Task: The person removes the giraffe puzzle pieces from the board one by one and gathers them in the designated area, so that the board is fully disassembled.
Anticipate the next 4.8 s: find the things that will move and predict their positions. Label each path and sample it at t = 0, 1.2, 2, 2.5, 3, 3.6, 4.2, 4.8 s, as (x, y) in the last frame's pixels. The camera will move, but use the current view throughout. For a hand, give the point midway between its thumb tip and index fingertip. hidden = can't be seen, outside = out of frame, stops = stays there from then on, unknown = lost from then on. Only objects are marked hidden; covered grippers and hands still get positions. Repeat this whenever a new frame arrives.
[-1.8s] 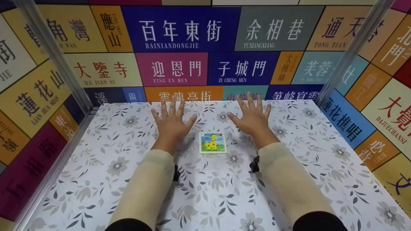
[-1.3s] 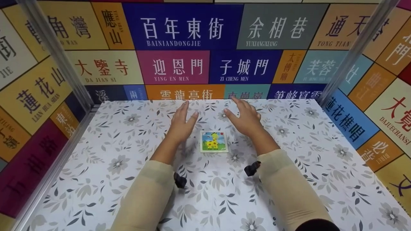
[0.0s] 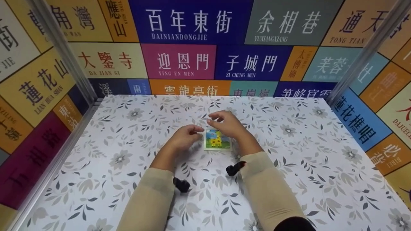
light blue sky puzzle piece: (210, 133) (209, 134) (209, 134) (209, 135) (210, 135) (210, 134) (210, 133) (216, 125)
left hand: (207, 129) (210, 141) stops
right hand: (212, 116) (214, 132) (213, 133) (214, 133) (214, 133) (214, 133) (214, 130) (220, 121)

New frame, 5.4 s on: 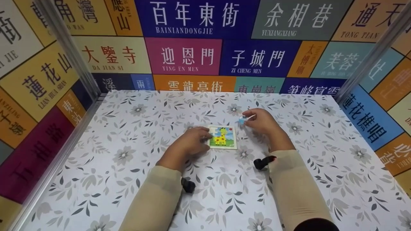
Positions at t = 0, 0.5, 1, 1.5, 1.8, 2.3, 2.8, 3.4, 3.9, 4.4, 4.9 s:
right hand: (247, 116) (248, 120) (242, 119) (232, 119) (223, 118) (219, 123) (222, 129) (221, 130) (222, 129) (222, 129) (224, 126)

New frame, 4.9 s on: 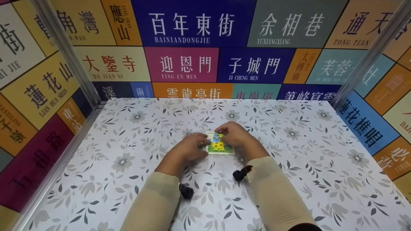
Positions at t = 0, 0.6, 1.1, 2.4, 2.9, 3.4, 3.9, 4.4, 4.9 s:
giraffe head puzzle piece: (219, 136) (226, 131) (250, 128) (250, 130) hidden hidden hidden hidden (251, 130)
right hand: (222, 132) (231, 123) (256, 120) (253, 120) (239, 120) (226, 118) (230, 127) (229, 136) (229, 139)

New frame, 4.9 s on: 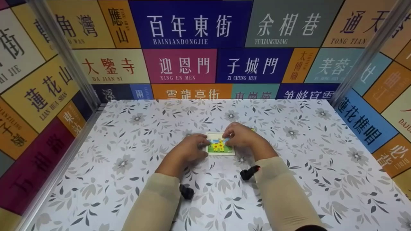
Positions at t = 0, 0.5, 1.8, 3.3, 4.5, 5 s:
blue puzzle piece with red mark: (227, 139) (227, 138) (262, 126) hidden (261, 131) (261, 131)
right hand: (229, 139) (230, 134) (266, 121) (255, 121) (213, 133) (217, 141)

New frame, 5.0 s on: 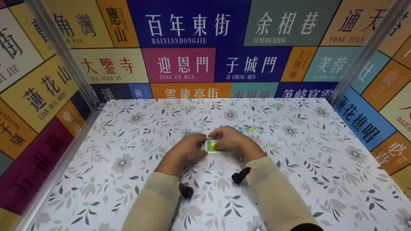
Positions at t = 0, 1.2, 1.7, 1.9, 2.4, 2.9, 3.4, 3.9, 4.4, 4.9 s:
blue and green puzzle piece with yellow edge: (212, 142) (213, 140) (224, 132) (235, 131) (242, 135) (241, 137) stops
right hand: (216, 139) (215, 138) (228, 129) (240, 127) (246, 132) (246, 133) (246, 133) (240, 127) (223, 127) (222, 132)

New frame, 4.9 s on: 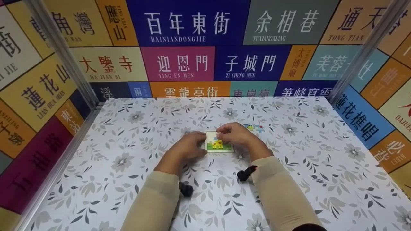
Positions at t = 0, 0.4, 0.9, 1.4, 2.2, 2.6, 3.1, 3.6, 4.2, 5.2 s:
yellow giraffe body puzzle piece: (218, 142) (218, 141) (219, 140) (219, 138) (221, 136) (238, 134) (252, 135) (251, 137) (251, 137) hidden
right hand: (221, 131) (220, 136) (222, 138) (223, 136) (226, 132) (243, 128) (258, 130) (257, 132) (256, 132) (228, 128)

